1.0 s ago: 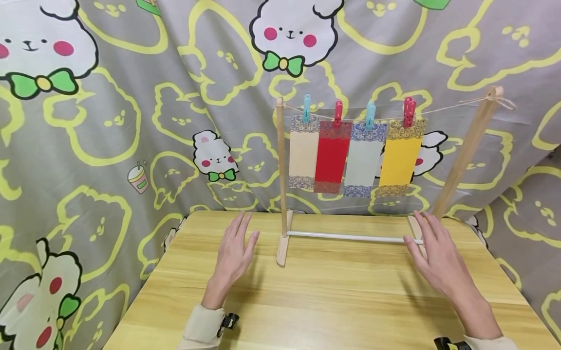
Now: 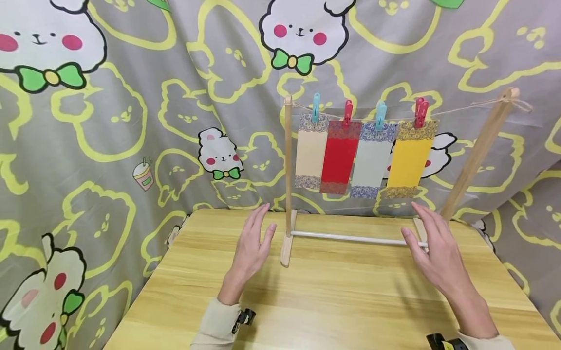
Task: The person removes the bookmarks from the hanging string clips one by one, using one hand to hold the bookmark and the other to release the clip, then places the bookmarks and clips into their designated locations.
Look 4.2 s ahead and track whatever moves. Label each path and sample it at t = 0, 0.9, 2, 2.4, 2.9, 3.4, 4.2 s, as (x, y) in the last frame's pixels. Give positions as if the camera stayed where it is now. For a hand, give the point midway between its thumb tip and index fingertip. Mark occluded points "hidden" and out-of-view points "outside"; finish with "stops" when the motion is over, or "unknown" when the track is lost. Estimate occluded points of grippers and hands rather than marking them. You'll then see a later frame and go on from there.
left hand: (271, 215) (285, 202) (295, 193) (294, 189) (296, 188) (300, 186) (306, 185)
right hand: (411, 218) (394, 200) (370, 185) (365, 182) (357, 179) (349, 168) (342, 156)

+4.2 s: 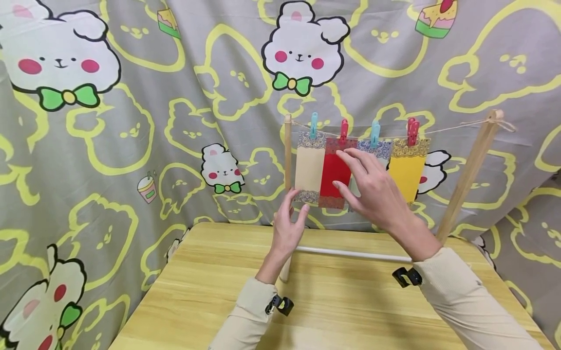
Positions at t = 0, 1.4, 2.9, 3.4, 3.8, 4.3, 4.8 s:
left hand: (305, 198) (309, 204) (294, 205) stops
right hand: (338, 170) (332, 160) (320, 116) (314, 117) (316, 112) (315, 111) (310, 113)

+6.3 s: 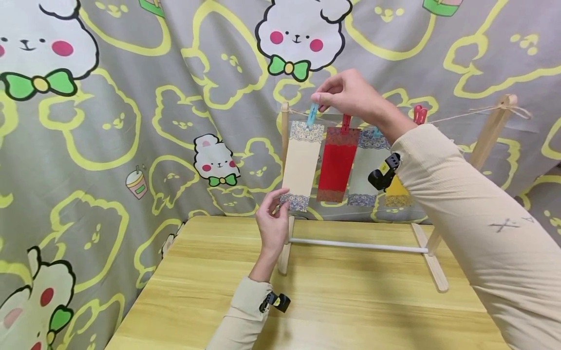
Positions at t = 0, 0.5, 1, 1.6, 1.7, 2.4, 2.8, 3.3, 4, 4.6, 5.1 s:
cream bookmark with patterned ends: (302, 166) (299, 168) (295, 171) (285, 174) (285, 174) (280, 177) (282, 181) (277, 187) (274, 194) (270, 198) (261, 197)
light blue clothespin: (312, 115) (314, 102) (315, 90) (331, 104) (334, 107) (354, 132) (365, 152) (383, 171) (401, 203) (417, 219) (426, 220)
left hand: (288, 198) (285, 200) (284, 203) (278, 207) (278, 207) (274, 210) (275, 215) (271, 223) (266, 229) (259, 228) (256, 228)
right hand: (313, 97) (316, 87) (322, 74) (341, 87) (344, 90) (364, 118) (378, 139) (395, 162) (416, 196) (434, 215) (444, 217)

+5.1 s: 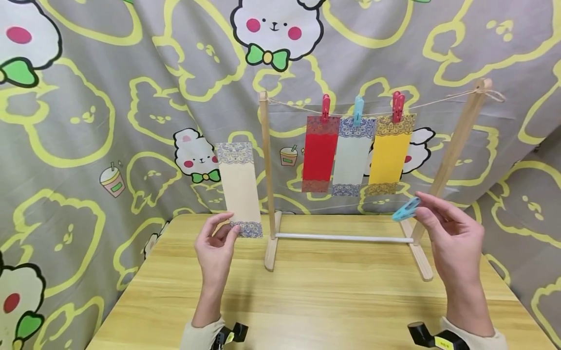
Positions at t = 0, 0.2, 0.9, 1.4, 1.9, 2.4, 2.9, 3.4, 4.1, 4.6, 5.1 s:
cream bookmark with patterned ends: (240, 192) (236, 192) (237, 197) (237, 199) (238, 204) (241, 207) (241, 211) (243, 214) (246, 220) (248, 224) (249, 227)
light blue clothespin: (406, 210) (407, 211) (408, 215) (409, 217) (408, 220) (406, 222) (405, 227) (402, 232) (399, 240) (397, 245) (398, 250)
left hand: (235, 223) (232, 223) (229, 225) (229, 226) (230, 229) (232, 232) (233, 234) (234, 237) (237, 241) (238, 245) (239, 247)
right hand: (423, 205) (424, 207) (423, 209) (424, 210) (421, 213) (417, 215) (414, 219) (410, 223) (406, 230) (403, 235) (402, 240)

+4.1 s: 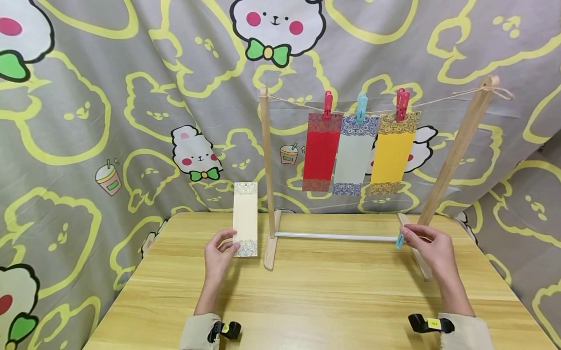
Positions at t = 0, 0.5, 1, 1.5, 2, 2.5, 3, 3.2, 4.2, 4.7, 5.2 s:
cream bookmark with patterned ends: (245, 219) (247, 223) (249, 226) (249, 229) (248, 233) (251, 236) (252, 241) (252, 242) (251, 245) stops
light blue clothespin: (401, 240) (398, 245) (399, 250) (398, 255) (397, 259) (399, 261) stops
left hand: (236, 240) (237, 244) (238, 246) (238, 248) (238, 252) (239, 255) (241, 257) (241, 258) (239, 262) (241, 256) (246, 246)
right hand: (408, 230) (405, 235) (404, 240) (401, 245) (398, 250) (398, 252) (397, 254) (396, 255) (397, 254) (401, 246) (403, 240)

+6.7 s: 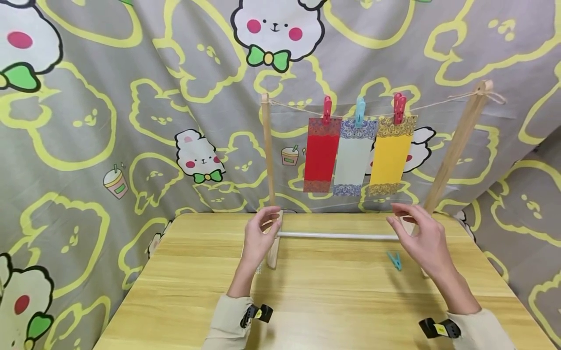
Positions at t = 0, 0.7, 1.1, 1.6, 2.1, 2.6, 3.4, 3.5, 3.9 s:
left hand: (281, 217) (292, 206) (296, 202) (302, 197) (310, 194) (316, 191) (305, 195) (305, 195) (300, 195)
right hand: (393, 214) (393, 200) (391, 194) (384, 183) (378, 172) (369, 162) (357, 138) (355, 131) (342, 113)

